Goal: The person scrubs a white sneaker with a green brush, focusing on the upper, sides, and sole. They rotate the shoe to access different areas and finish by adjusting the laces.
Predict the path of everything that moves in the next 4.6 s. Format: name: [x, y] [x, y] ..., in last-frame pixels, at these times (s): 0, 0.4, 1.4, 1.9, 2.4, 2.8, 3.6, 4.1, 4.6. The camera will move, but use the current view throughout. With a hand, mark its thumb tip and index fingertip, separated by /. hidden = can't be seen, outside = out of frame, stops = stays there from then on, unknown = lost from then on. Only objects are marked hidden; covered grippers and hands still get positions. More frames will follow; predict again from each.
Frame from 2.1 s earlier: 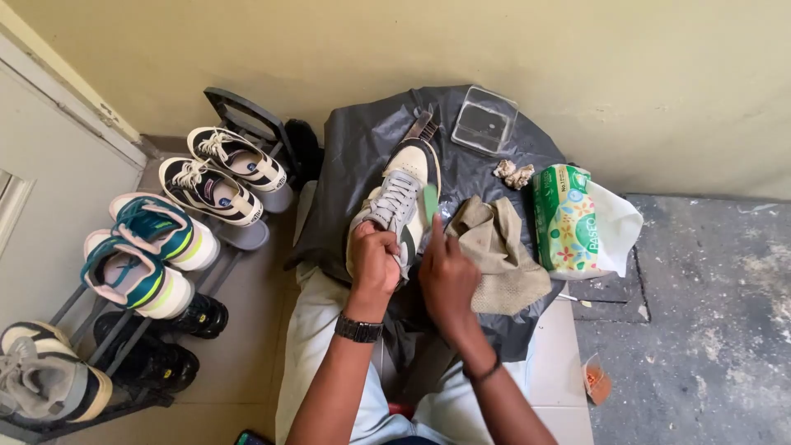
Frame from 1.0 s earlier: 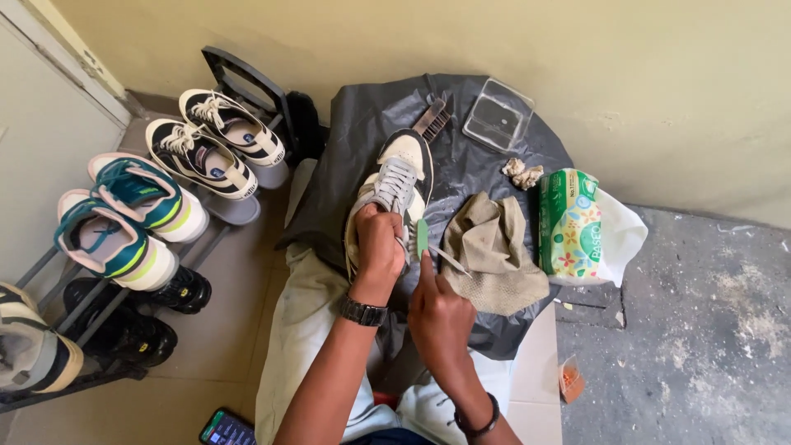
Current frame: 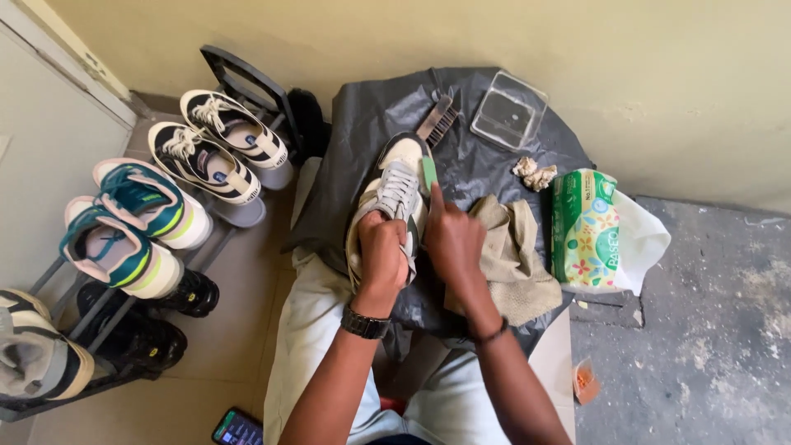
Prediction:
green scrubbing brush: [429, 176] [422, 184] [428, 153] [430, 191] [419, 153] [433, 176] [429, 149] [424, 234] [430, 194]
left hand: [405, 241]/[399, 222] [404, 239]/[401, 223] [404, 246]/[404, 217] [407, 242]/[408, 219] [407, 232]/[404, 216] [429, 204]/[424, 200] [420, 209]/[415, 205] [413, 211]/[410, 210] [408, 215]/[406, 215]
right hand: [438, 214]/[434, 184] [438, 224]/[426, 195] [443, 195]/[431, 162] [449, 235]/[436, 207] [433, 190]/[422, 165] [452, 213]/[440, 182] [445, 191]/[435, 158] [439, 281]/[428, 250] [437, 237]/[433, 204]

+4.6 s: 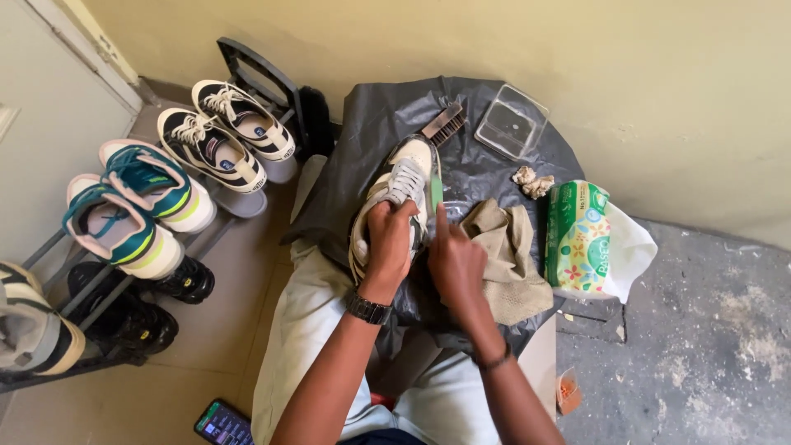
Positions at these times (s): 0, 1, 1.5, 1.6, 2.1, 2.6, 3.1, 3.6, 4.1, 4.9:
white, grey and black sneaker with grey laces: [398, 198] [417, 232] [418, 240] [418, 241] [416, 240] [424, 233] stops
green scrubbing brush: [436, 194] [516, 229] [506, 237] [505, 240] [454, 241] [434, 252] [396, 277] [475, 259] [413, 312] [474, 379]
left hand: [416, 211]/[413, 211] [424, 267]/[411, 282] [427, 253]/[426, 273] [431, 255]/[424, 275] [443, 274]/[427, 252] [442, 280]/[428, 243] [417, 277]/[414, 259] [436, 286]/[427, 260] [420, 284]/[418, 284] [435, 275]/[438, 243]
right hand: [440, 236]/[438, 203] [529, 254]/[540, 233] [520, 252]/[528, 243] [517, 251]/[527, 242] [471, 253]/[483, 250] [454, 262]/[466, 262] [411, 279]/[426, 277] [480, 274]/[481, 264] [427, 287]/[411, 280] [495, 373]/[461, 356]

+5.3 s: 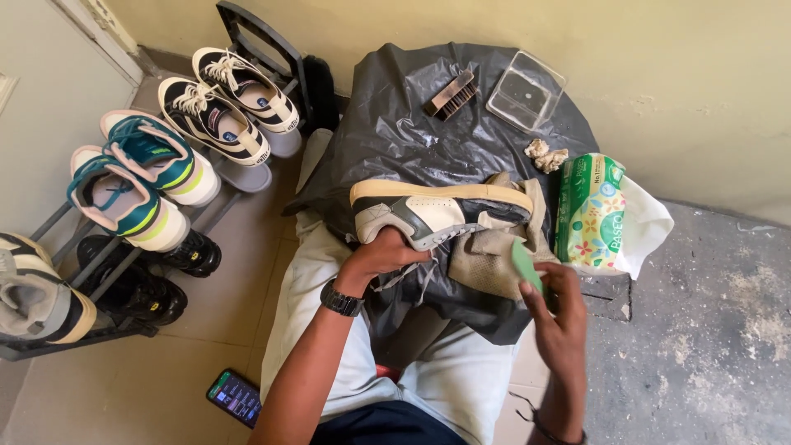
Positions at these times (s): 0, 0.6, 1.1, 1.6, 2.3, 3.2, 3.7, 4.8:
green scrubbing brush: [525, 267] [453, 236] [463, 243] [449, 234] [451, 235] [464, 242] [444, 235] [478, 240]
left hand: [432, 255]/[438, 223] [425, 250]/[428, 251] [430, 245]/[434, 244] [434, 241]/[439, 233] [432, 241]/[434, 234] [429, 245]/[430, 235] [438, 244]/[440, 241] [438, 246]/[436, 219]
right hand: [522, 284]/[533, 270] [465, 250]/[464, 260] [477, 253]/[477, 263] [462, 243]/[463, 254] [462, 244]/[462, 255] [475, 250]/[478, 262] [454, 247]/[459, 258] [499, 246]/[518, 252]

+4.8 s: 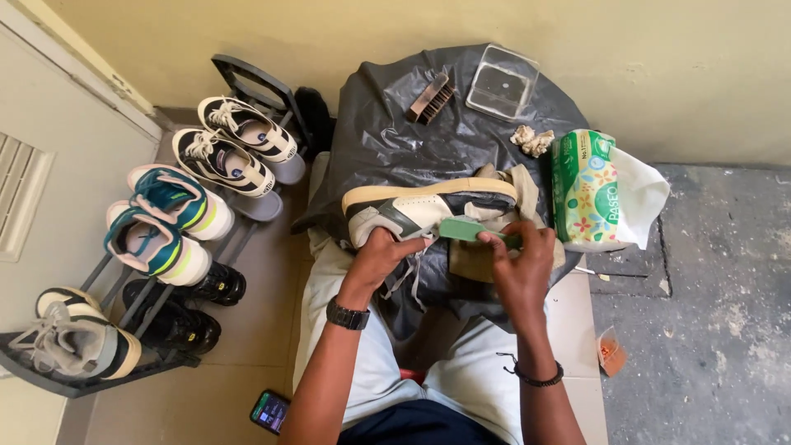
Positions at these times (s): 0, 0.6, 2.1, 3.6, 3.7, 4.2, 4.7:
green scrubbing brush: [463, 230] [449, 226] [454, 216] [407, 185] [404, 185] [424, 205] [430, 229]
left hand: [429, 242]/[426, 218] [423, 238]/[424, 218] [436, 225]/[434, 235] [423, 229]/[426, 236] [417, 229]/[420, 231] [426, 213]/[431, 209] [418, 216]/[423, 216]
right hand: [484, 233]/[504, 236] [488, 238]/[461, 218] [461, 238]/[454, 217] [418, 224]/[406, 183] [414, 221]/[405, 187] [446, 240]/[426, 203] [448, 263]/[431, 230]

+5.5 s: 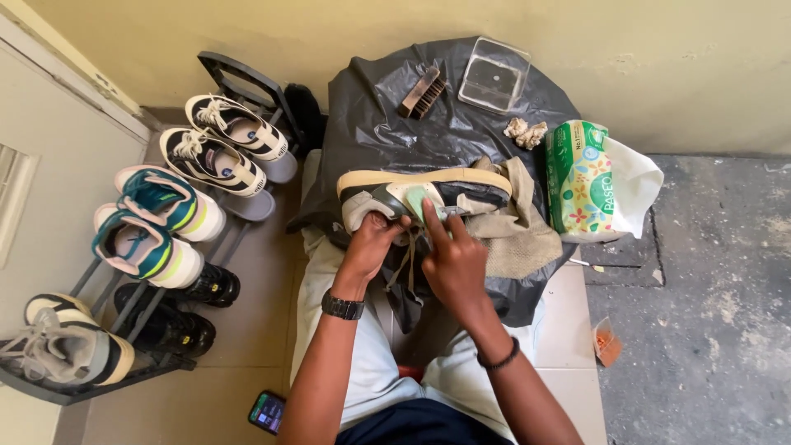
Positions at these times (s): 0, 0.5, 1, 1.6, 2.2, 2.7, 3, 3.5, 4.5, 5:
white, grey and black sneaker with grey laces: [421, 199] [422, 198] [421, 191] [425, 191] [422, 190] [414, 188] [415, 187] [417, 192] [407, 190] [393, 195]
green scrubbing brush: [420, 203] [431, 218] [399, 174] [398, 172] [415, 196] [423, 202] [397, 166] [405, 180] [410, 187] [398, 175]
left hand: [417, 214]/[420, 208] [413, 212]/[415, 208] [413, 207]/[420, 204] [416, 207]/[423, 200] [417, 202]/[422, 199] [405, 196]/[411, 193] [407, 203]/[414, 194] [412, 202]/[419, 196] [401, 208]/[407, 204] [398, 208]/[388, 224]
right hand: [440, 246]/[422, 202] [451, 258]/[433, 219] [400, 211]/[400, 173] [407, 212]/[398, 171] [435, 232]/[418, 196] [440, 242]/[424, 203] [414, 204]/[397, 163] [428, 214]/[406, 179] [430, 221]/[411, 189] [422, 212]/[398, 177]

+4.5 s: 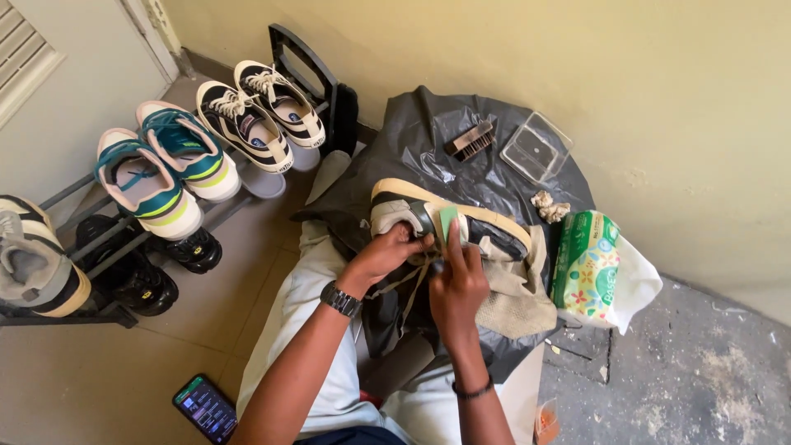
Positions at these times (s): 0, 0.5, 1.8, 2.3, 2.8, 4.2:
green scrubbing brush: [449, 222] [442, 208] [523, 247] [500, 233] [551, 226] [540, 223]
left hand: [435, 238]/[436, 236] [440, 239]/[426, 251] [423, 230]/[420, 245] [436, 231]/[429, 247] [434, 232]/[439, 234] [433, 218]/[437, 227]
right hand: [453, 259]/[451, 224] [451, 248]/[445, 210] [519, 280]/[527, 246] [500, 263]/[505, 230] [519, 235]/[541, 225] [515, 233]/[525, 231]

